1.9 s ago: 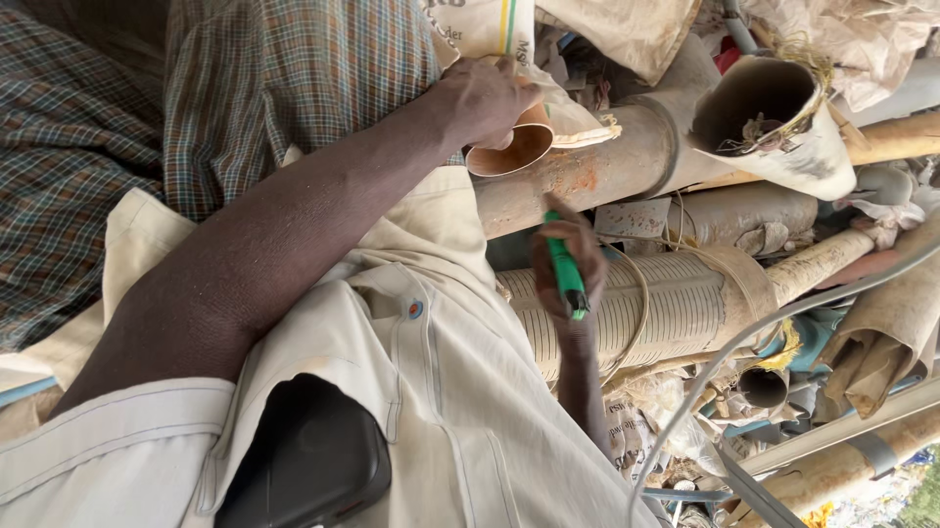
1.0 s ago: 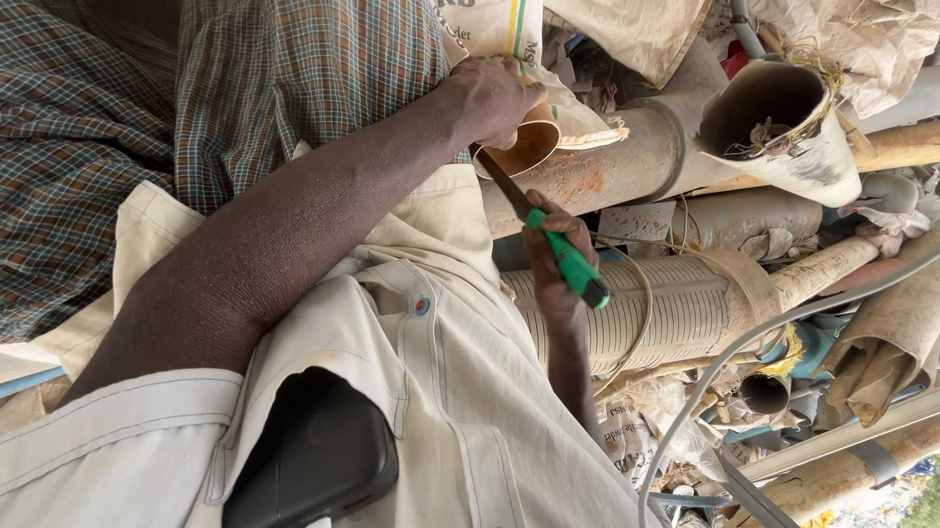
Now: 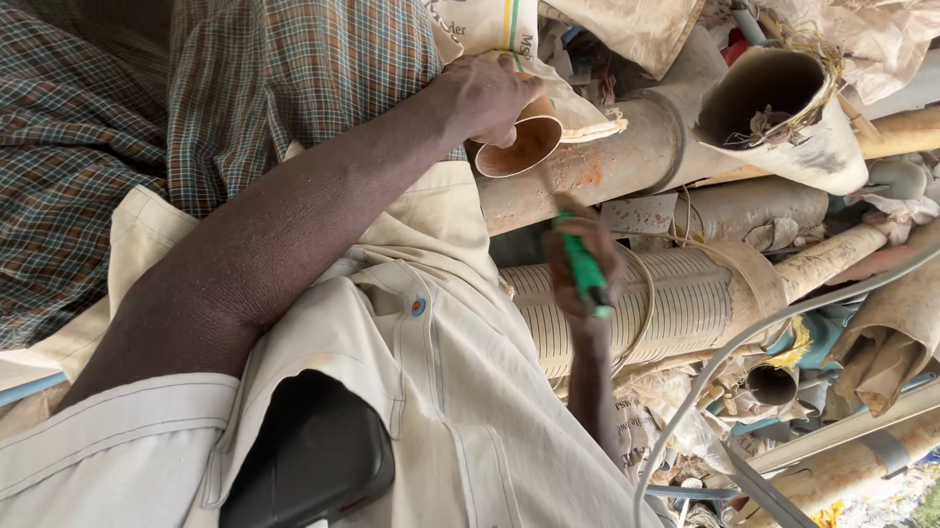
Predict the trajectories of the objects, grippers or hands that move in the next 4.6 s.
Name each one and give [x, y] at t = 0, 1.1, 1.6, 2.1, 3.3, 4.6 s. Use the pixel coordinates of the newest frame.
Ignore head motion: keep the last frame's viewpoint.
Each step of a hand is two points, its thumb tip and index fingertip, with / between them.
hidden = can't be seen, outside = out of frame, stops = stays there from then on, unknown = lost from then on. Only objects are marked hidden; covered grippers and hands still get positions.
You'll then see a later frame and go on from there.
green-handled knife: [570, 235] [545, 227] [542, 229] [519, 235] [530, 244] [544, 240]
left hand: [502, 141]/[539, 77] [494, 130]/[529, 77] [494, 141]/[550, 65] [514, 161]/[532, 74] [503, 168]/[524, 79] [519, 168]/[542, 92]
right hand: [554, 237]/[566, 231] [532, 229]/[541, 224] [521, 230]/[533, 225] [500, 240]/[512, 233] [516, 249]/[529, 245] [528, 239]/[538, 239]

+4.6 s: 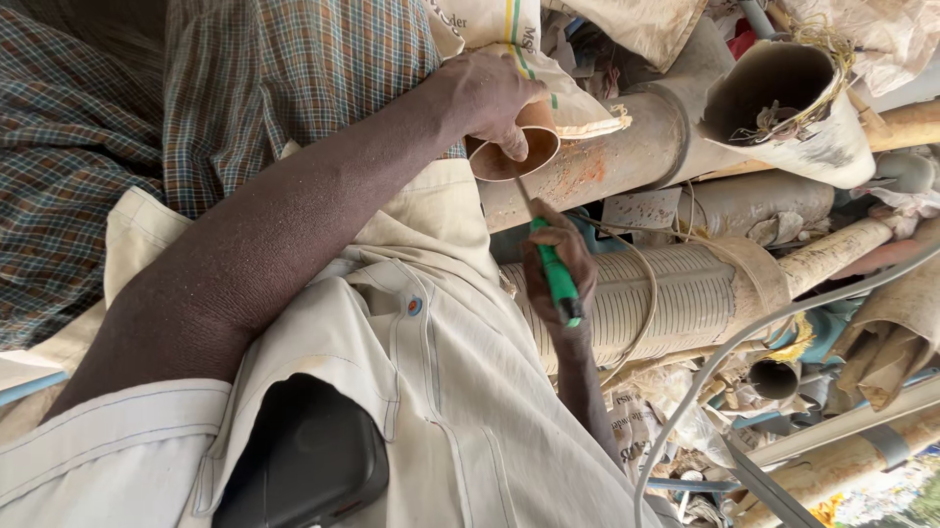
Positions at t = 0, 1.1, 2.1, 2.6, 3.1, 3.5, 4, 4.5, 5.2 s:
green-handled knife: [543, 239] [520, 242] [509, 232] [505, 229] [520, 233] [520, 235] [555, 245] [539, 244] [526, 228]
left hand: [518, 166]/[540, 88] [504, 152]/[532, 79] [511, 159]/[543, 78] [524, 166]/[537, 83] [523, 167]/[549, 83] [531, 165]/[526, 102] [532, 163]/[532, 96] [530, 158]/[542, 98] [533, 161]/[542, 77]
right hand: [528, 238]/[537, 238] [499, 250]/[511, 240] [498, 247]/[504, 230] [495, 247]/[494, 222] [501, 240]/[510, 223] [501, 242]/[508, 226] [532, 263]/[534, 253] [524, 262]/[526, 242] [511, 233]/[521, 225]

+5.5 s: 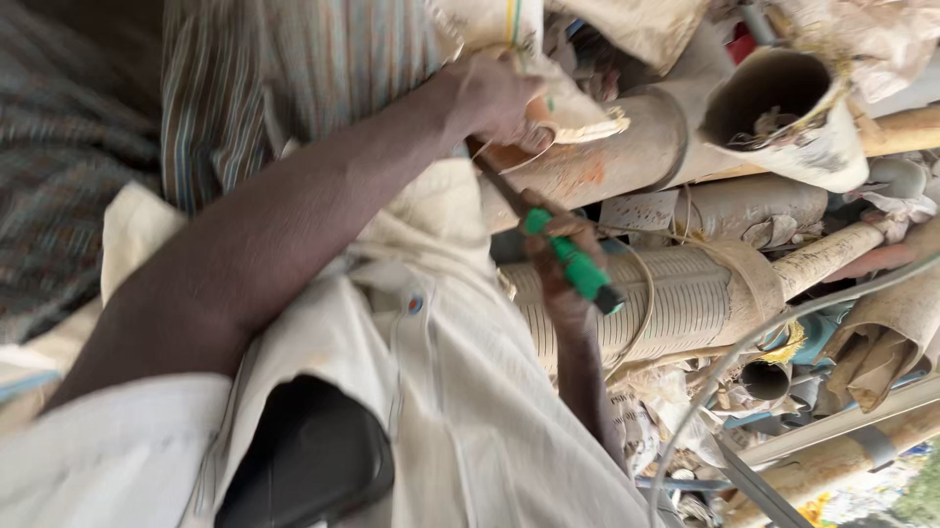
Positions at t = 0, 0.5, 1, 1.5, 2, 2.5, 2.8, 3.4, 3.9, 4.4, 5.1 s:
green-handled knife: [545, 229] [551, 224] [531, 228] [556, 217] [517, 230] [571, 222] [526, 232] [559, 235] [542, 227] [582, 231] [597, 231]
left hand: [493, 116]/[539, 76] [538, 151]/[549, 82] [534, 146]/[536, 76] [517, 148]/[533, 81] [508, 149]/[544, 67] [491, 171]/[529, 68] [488, 168]/[523, 63] [526, 157]/[500, 86] [519, 159]/[507, 78] [530, 159]/[498, 83] [526, 160]/[500, 82]
right hand: [543, 245]/[539, 229] [540, 228]/[549, 221] [509, 224]/[524, 219] [556, 233]/[556, 218] [501, 249]/[513, 234] [556, 224]/[569, 224] [511, 246]/[522, 241] [533, 229]/[545, 224] [527, 231]/[540, 219] [568, 233]/[581, 226] [592, 270]/[596, 236]

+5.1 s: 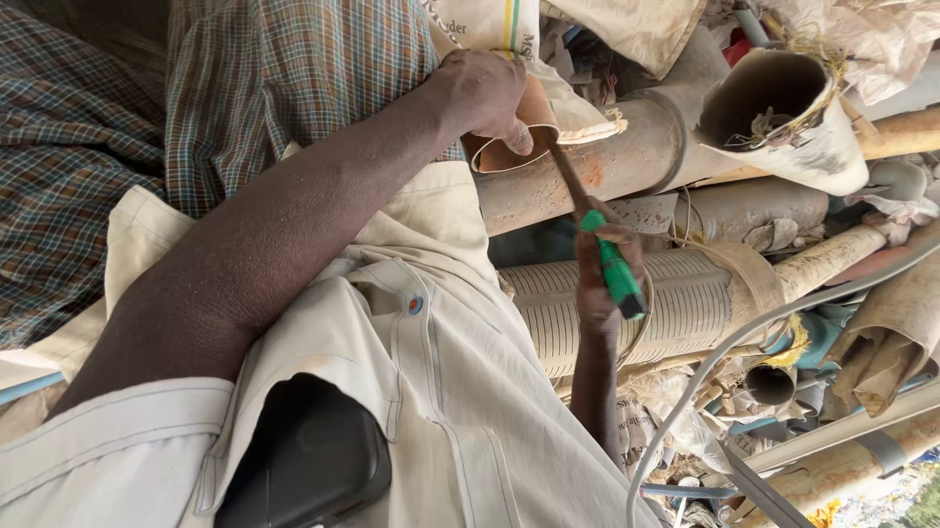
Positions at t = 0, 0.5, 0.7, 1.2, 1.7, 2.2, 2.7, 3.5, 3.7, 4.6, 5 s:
green-handled knife: [595, 227] [602, 237] [550, 240] [561, 236] [547, 236] [541, 223] [542, 216] [595, 218] [538, 229] [592, 225] [563, 228]
right hand: [590, 266]/[594, 232] [584, 242]/[597, 238] [554, 253]/[561, 244] [560, 254]/[572, 244] [538, 243]/[547, 237] [532, 228]/[542, 224] [528, 218]/[540, 211] [587, 238]/[595, 225] [527, 230]/[536, 225] [581, 231]/[589, 228] [554, 248]/[562, 236]

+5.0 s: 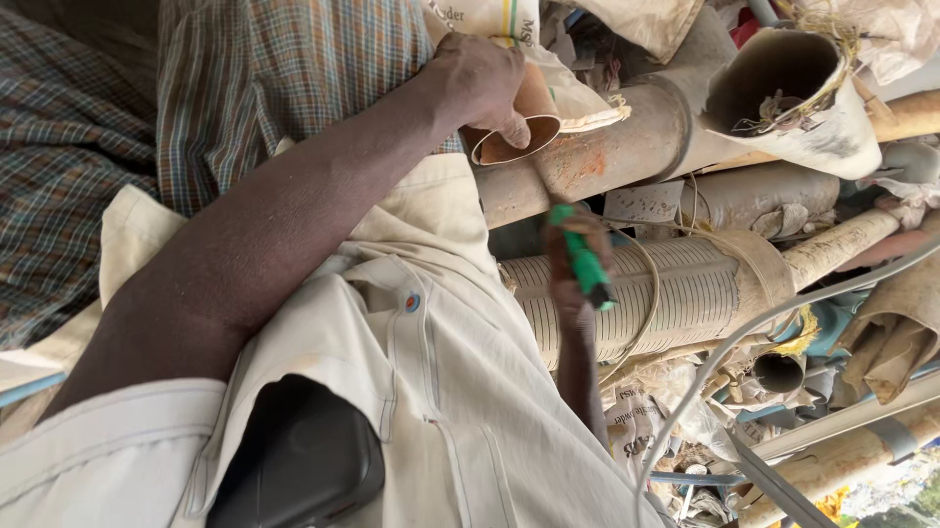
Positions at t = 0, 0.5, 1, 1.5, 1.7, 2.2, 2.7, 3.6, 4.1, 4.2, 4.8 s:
green-handled knife: [567, 224] [544, 226] [550, 228] [546, 230] [583, 232] [578, 239] [557, 224] [540, 239] [661, 252] [660, 239] [643, 214]
short orange pipe piece: [517, 116] [519, 114] [526, 115] [532, 113] [523, 112] [523, 118] [530, 101] [526, 107] [528, 109] [529, 109] [595, 158]
left hand: [525, 155]/[494, 78] [523, 152]/[492, 71] [516, 151]/[496, 66] [511, 149]/[504, 61] [510, 150]/[505, 60] [512, 148]/[509, 63] [509, 148]/[501, 60] [511, 156]/[515, 62] [513, 138]/[513, 66] [514, 130]/[516, 75] [526, 151]/[525, 148]
right hand: [557, 244]/[566, 232] [537, 233]/[545, 228] [538, 241]/[548, 233] [536, 236]/[545, 230] [596, 276]/[592, 233] [565, 248]/[579, 241] [546, 246]/[556, 237] [527, 258]/[539, 254] [654, 253]/[664, 253] [657, 247]/[664, 246] [639, 226]/[649, 222]

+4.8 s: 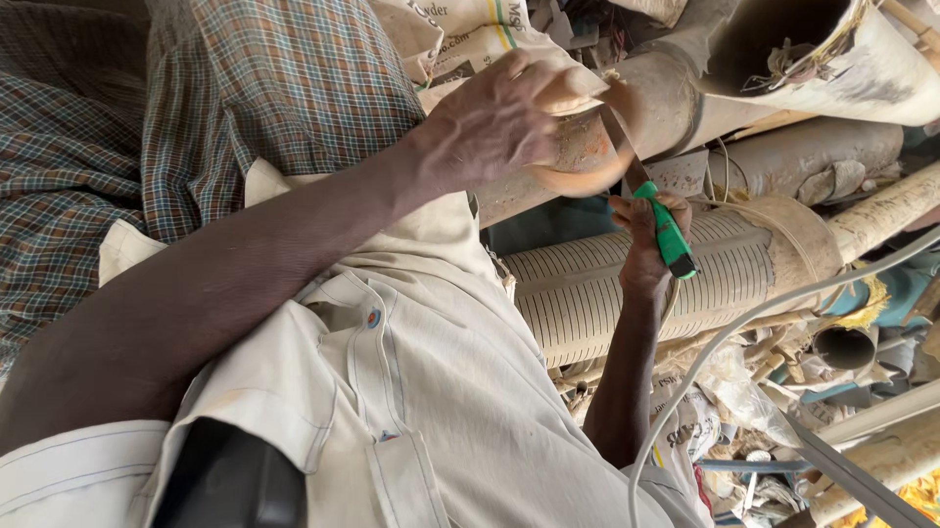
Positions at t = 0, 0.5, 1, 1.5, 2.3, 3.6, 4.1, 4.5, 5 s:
green-handled knife: [648, 194] [643, 200] [666, 216] [622, 209] [591, 212] [548, 211] [543, 202] [552, 206] [558, 215]
short orange pipe piece: [585, 141] [559, 130] [526, 120] [508, 116] [525, 106] [521, 119] [515, 124] [512, 119] [511, 131]
left hand: [511, 143]/[511, 140] [516, 90]/[535, 91] [540, 93]/[551, 78] [530, 67]/[534, 55] [490, 69]/[527, 55] [543, 122]/[537, 53] [541, 134]/[531, 48] stops
right hand: [643, 207]/[656, 201] [640, 209]/[653, 203] [668, 230]/[681, 222] [610, 217]/[622, 208] [578, 219]/[587, 211] [522, 212]/[531, 206] [544, 219]/[539, 202] [537, 214]/[549, 201] [548, 220]/[559, 210]

